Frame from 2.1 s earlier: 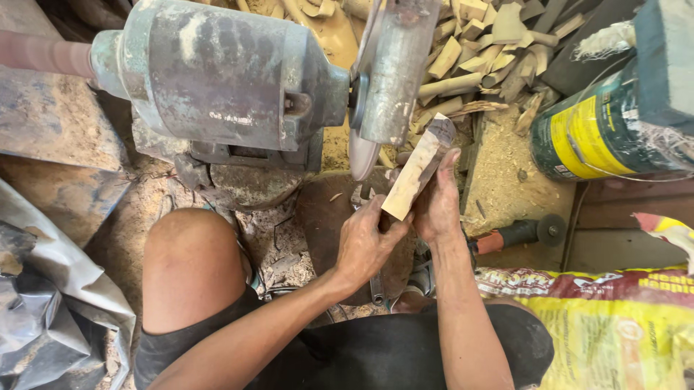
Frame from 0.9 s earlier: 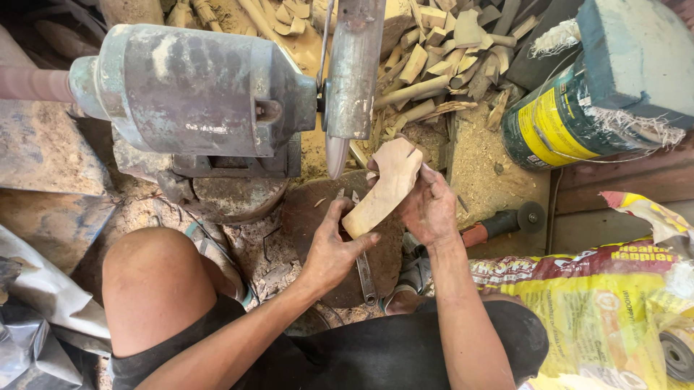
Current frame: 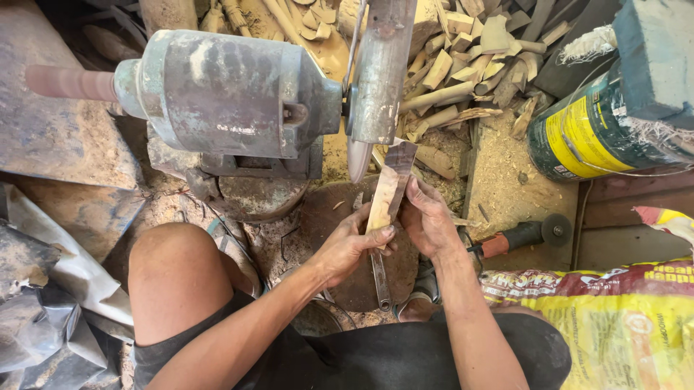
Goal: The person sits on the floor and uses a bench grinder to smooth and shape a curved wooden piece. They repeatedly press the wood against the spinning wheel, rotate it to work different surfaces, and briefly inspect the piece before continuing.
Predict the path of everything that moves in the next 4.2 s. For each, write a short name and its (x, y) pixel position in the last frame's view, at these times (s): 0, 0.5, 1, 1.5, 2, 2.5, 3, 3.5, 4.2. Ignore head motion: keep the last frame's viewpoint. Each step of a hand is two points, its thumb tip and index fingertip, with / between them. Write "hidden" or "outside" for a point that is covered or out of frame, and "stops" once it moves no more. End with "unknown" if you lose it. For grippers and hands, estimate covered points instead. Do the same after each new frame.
curved wooden piece: (389, 190) (398, 226) (397, 202) (379, 162) (385, 158) (380, 176) (381, 167) (383, 168) (373, 183)
left hand: (391, 232)/(392, 209) (368, 244)/(379, 215) (396, 261)/(398, 236) (390, 197)/(395, 213) (389, 186)/(393, 201) (398, 205)/(401, 210) (392, 196)/(395, 204) (392, 194)/(394, 204) (399, 218)/(401, 224)
right hand: (412, 181)/(397, 170) (457, 167)/(425, 207) (403, 181)/(397, 169) (384, 149)/(400, 120) (387, 135)/(401, 110) (381, 152)/(387, 125) (389, 129)/(391, 123) (390, 125)/(394, 120) (378, 151)/(377, 137)

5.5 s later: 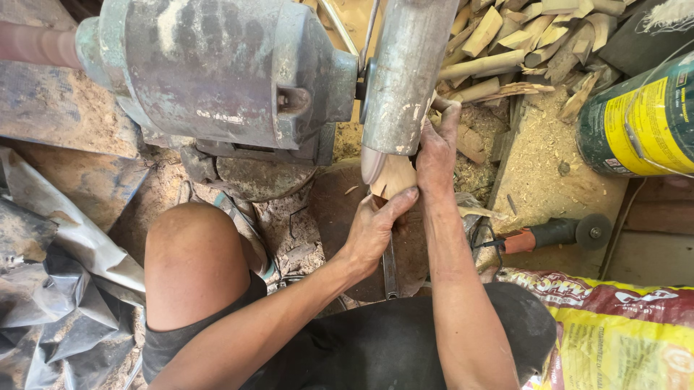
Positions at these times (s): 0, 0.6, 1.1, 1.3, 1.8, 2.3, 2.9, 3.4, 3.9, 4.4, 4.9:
curved wooden piece: (401, 160) (419, 151) (421, 141) (425, 140) (417, 136) (416, 139) (424, 138) (421, 142) (406, 157) (404, 157) (422, 139)
left hand: (411, 193)/(411, 205) (428, 202)/(432, 208) (417, 181)/(417, 191) (414, 180)/(413, 190) (417, 183)/(415, 196) (414, 182)/(412, 195) (408, 182)/(404, 198) (424, 190)/(428, 207) (425, 208)/(428, 218) (416, 196)/(418, 207) (410, 185)/(411, 194)
right hand: (421, 116)/(425, 105) (429, 123)/(420, 112) (435, 114)/(419, 104) (441, 117)/(427, 108) (423, 113)/(413, 101) (427, 115)/(418, 101) (441, 121)/(428, 113) (433, 121)/(423, 108) (418, 132)/(403, 123) (416, 124)/(401, 116) (438, 117)/(422, 107)

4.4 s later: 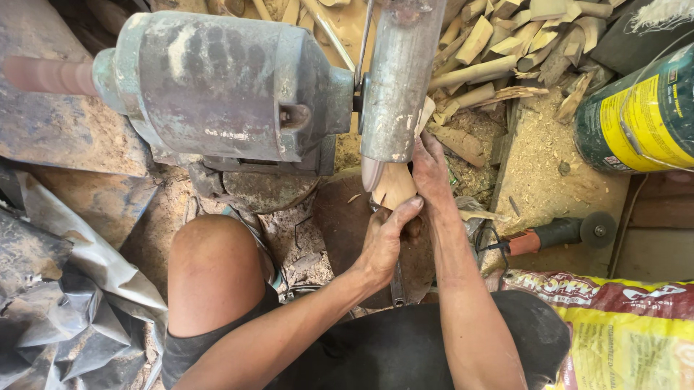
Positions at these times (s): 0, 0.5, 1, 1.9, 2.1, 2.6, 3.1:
curved wooden piece: (401, 165) (417, 147) (423, 146) (411, 139) (410, 139) (398, 172) (419, 172)
left hand: (414, 203)/(417, 213) (408, 192)/(409, 201) (400, 184)/(398, 200) (412, 186)/(413, 201) (416, 190)/(418, 204) (426, 210)/(428, 234) (433, 232)/(415, 226)
right hand: (411, 133)/(396, 125) (432, 125)/(417, 116) (451, 139)/(435, 128) (420, 120)/(411, 110) (413, 117)/(398, 114) (399, 141)/(386, 129) (446, 149)/(418, 143)

